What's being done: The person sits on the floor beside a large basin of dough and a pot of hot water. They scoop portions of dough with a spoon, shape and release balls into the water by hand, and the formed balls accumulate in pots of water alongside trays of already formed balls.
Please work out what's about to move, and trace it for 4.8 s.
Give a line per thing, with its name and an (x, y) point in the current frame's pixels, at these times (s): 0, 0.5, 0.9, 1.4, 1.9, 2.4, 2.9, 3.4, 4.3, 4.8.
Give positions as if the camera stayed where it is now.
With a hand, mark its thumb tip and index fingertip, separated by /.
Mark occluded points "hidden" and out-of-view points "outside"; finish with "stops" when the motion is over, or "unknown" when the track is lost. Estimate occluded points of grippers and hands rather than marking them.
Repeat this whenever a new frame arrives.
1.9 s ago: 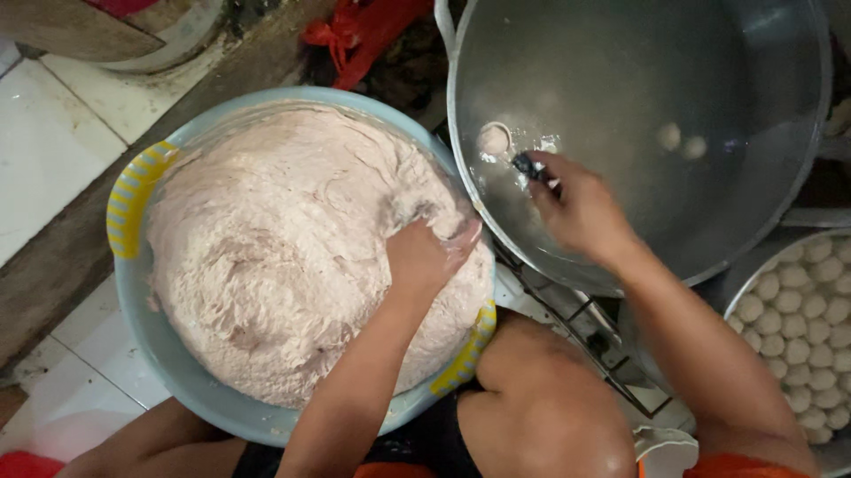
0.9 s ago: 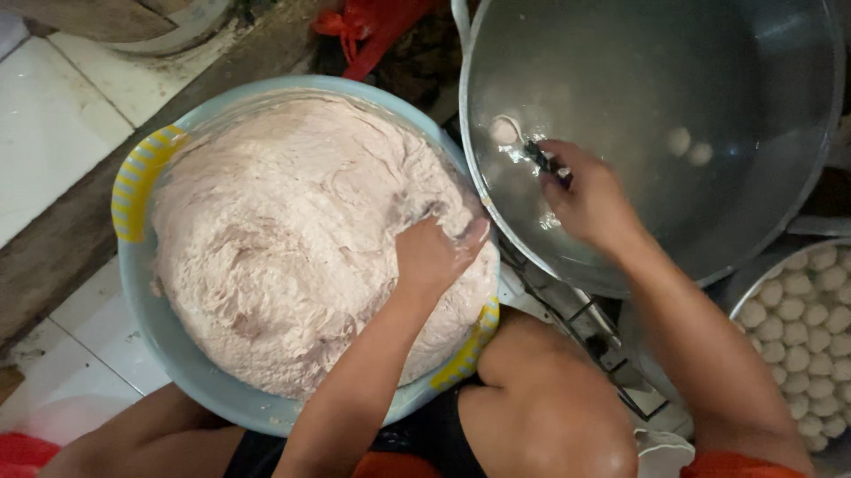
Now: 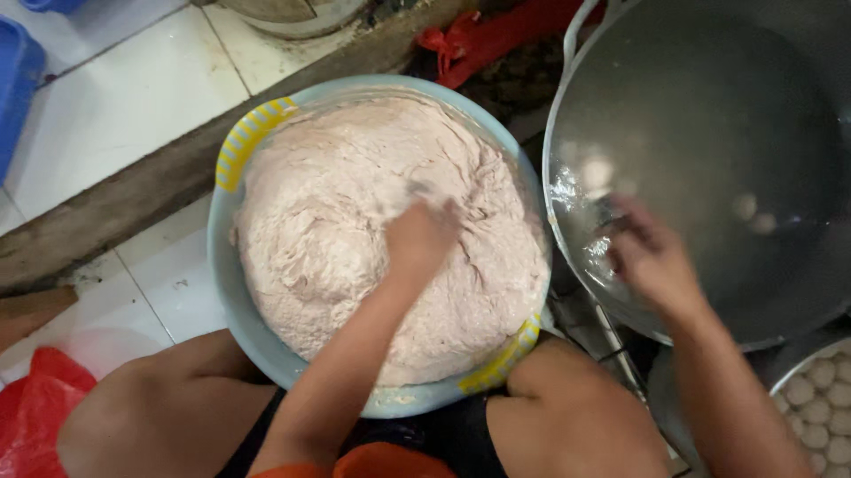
small white scoop spoon with black handle: (606, 202) (686, 175) (595, 240) (555, 259) (661, 206) (553, 268) (615, 197) (586, 268) (648, 270) (565, 291)
left hand: (461, 192)/(437, 213) (475, 107)/(424, 138) (548, 226)/(525, 227) (538, 239)/(522, 238) (548, 227)/(532, 233) (535, 257)/(520, 239) (551, 253)/(514, 249) (559, 249)/(541, 248) (555, 246)/(533, 244) (549, 270)/(538, 250)
right hand: (607, 230)/(601, 197) (672, 186)/(693, 154) (614, 263)/(609, 246) (582, 284)/(570, 257) (655, 241)/(658, 215) (568, 296)/(558, 269) (617, 224)/(633, 196) (605, 290)/(599, 267) (652, 302)/(653, 273) (586, 319)/(571, 289)

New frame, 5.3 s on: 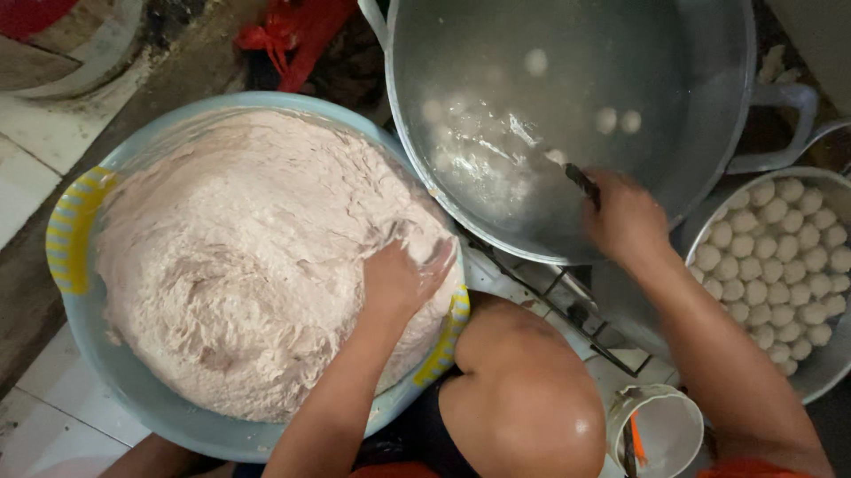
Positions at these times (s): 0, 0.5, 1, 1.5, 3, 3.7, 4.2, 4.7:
small white scoop spoon with black handle: (573, 173) (490, 245) (528, 225) (492, 246) (494, 230) (580, 138) (481, 245) (512, 219)
left hand: (455, 239)/(421, 253) (461, 236)/(447, 234) (458, 242)/(422, 256) (461, 240)/(450, 229) (445, 267)/(414, 286) (437, 212)/(393, 201) (452, 234)/(435, 226) (450, 232)/(417, 244)
right hand: (588, 200)/(585, 171) (519, 270)/(503, 241) (548, 255)/(537, 220) (519, 269)/(504, 237) (515, 246)/(500, 223) (584, 166)/(593, 136) (506, 268)/(489, 238) (532, 244)/(514, 220)

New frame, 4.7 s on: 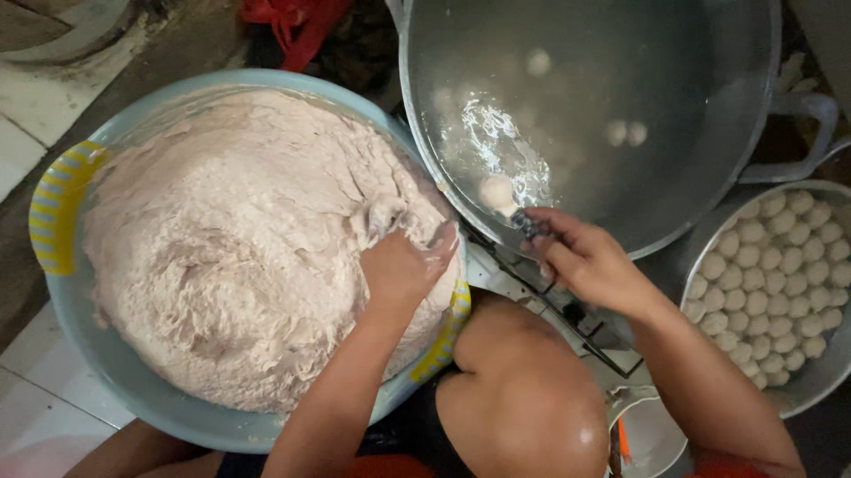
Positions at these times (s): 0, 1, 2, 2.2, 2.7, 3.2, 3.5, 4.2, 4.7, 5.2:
small white scoop spoon with black handle: (520, 218) (512, 224) (467, 239) (477, 206) (529, 93) (466, 211) (453, 220) (468, 202) (469, 176) (484, 174)
left hand: (456, 228)/(421, 238) (460, 229)/(424, 231) (439, 229)/(427, 226) (366, 173)/(341, 194) (414, 155)/(385, 172) (442, 202)/(423, 192) (432, 205)/(417, 190) (432, 192)/(414, 187) (437, 207)/(405, 217) (434, 209)/(428, 192)
right hand: (540, 244)/(522, 219) (536, 248)/(520, 216) (492, 258)/(470, 240) (499, 220)/(479, 203) (526, 108)/(532, 68) (491, 237)/(479, 206) (484, 240)/(465, 213) (502, 221)/(486, 189) (497, 206)/(479, 173) (506, 202)/(496, 170)

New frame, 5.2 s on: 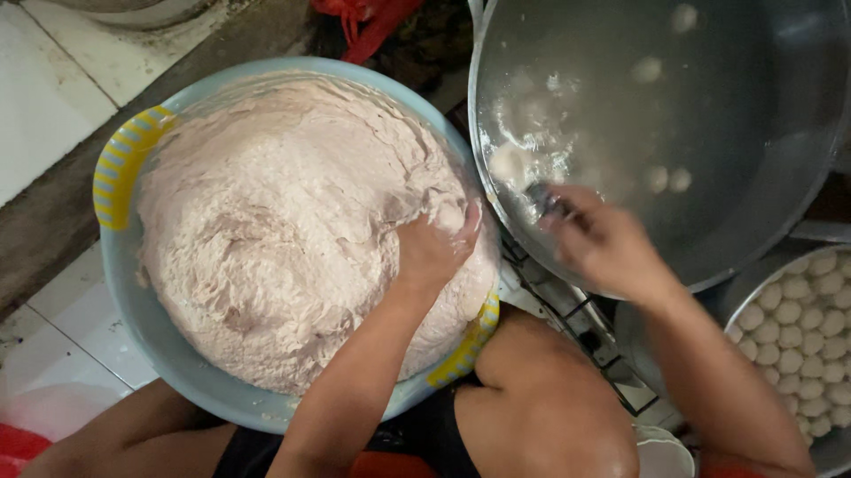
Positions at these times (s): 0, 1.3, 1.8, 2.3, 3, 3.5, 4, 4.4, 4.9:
small white scoop spoon with black handle: (533, 191) (560, 97) (496, 233) (524, 166) (490, 238) (598, 153) (498, 248) (594, 184) (517, 246)
left hand: (479, 219)/(476, 202) (479, 195)/(459, 206) (475, 220)/(467, 212) (481, 205)/(459, 211) (473, 220)/(457, 211) (479, 209)/(463, 217) (483, 225)/(474, 218) (492, 225)/(469, 224) (491, 234)/(478, 219)
right hand: (553, 223)/(546, 189) (559, 129)/(565, 100) (518, 260)/(510, 227) (542, 193)/(540, 161) (519, 259)/(502, 228) (601, 190)/(600, 157) (521, 275)/(506, 240) (597, 217)/(604, 179) (550, 272)/(535, 240)

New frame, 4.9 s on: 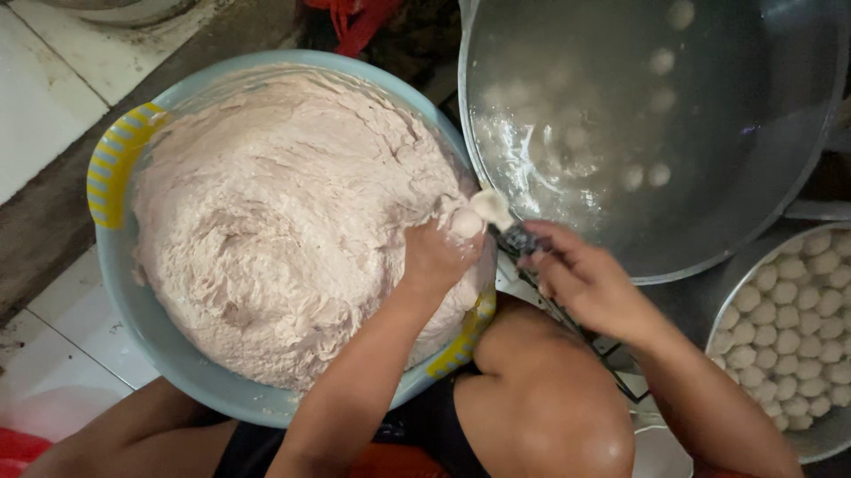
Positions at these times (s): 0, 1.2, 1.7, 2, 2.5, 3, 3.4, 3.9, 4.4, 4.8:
small white scoop spoon with black handle: (512, 234) (581, 192) (503, 247) (570, 190) (511, 234) (536, 210) (552, 193) (502, 246) (619, 184) (649, 172)
left hand: (486, 222)/(472, 207) (486, 211)/(473, 214) (483, 228)/(471, 222) (486, 215)/(458, 223) (484, 220)/(469, 210) (481, 223)/(456, 228) (477, 211)/(469, 214) (483, 237)/(467, 233) (507, 272)/(486, 261) (499, 218)/(453, 232)
right hand: (545, 258)/(530, 227) (595, 223)/(589, 204) (532, 270)/(513, 245) (578, 222)/(574, 187) (538, 263)/(527, 230) (551, 244)/(541, 207) (559, 228)/(553, 201) (523, 268)/(505, 244) (615, 210)/(633, 172) (633, 200)/(651, 177)

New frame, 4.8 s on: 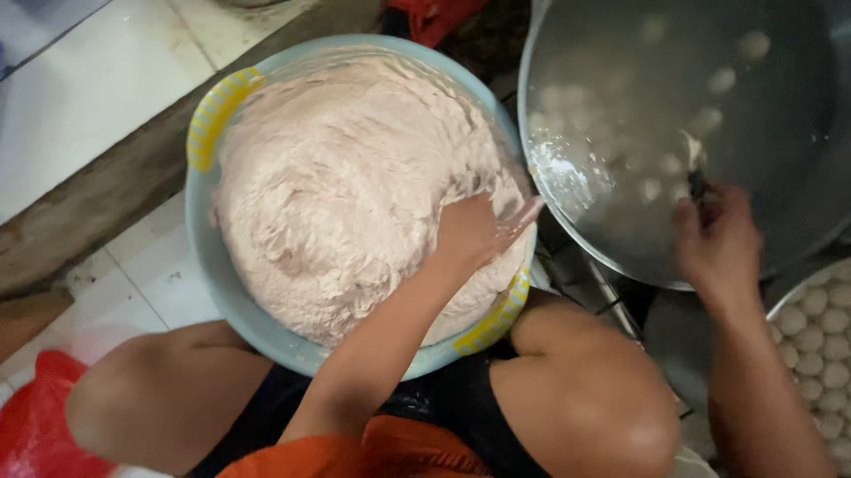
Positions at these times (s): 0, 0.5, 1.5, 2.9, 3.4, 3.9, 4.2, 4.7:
small white scoop spoon with black handle: (695, 175) (562, 238) (582, 236) (547, 243) (650, 196) (641, 201) (560, 238) (607, 216)
left hand: (543, 200)/(496, 213) (533, 232)/(522, 221) (534, 219)/(528, 218) (528, 236)/(516, 223) (498, 211)/(447, 218) (531, 220)/(510, 220) (536, 231)/(524, 216) (535, 217)/(502, 212)
right hand: (677, 200)/(697, 181) (579, 265)/(569, 235) (603, 258)/(597, 233) (566, 266)/(552, 241) (646, 224)/(653, 194) (646, 228)/(640, 211) (578, 264)/(568, 234) (618, 239)/(619, 209)

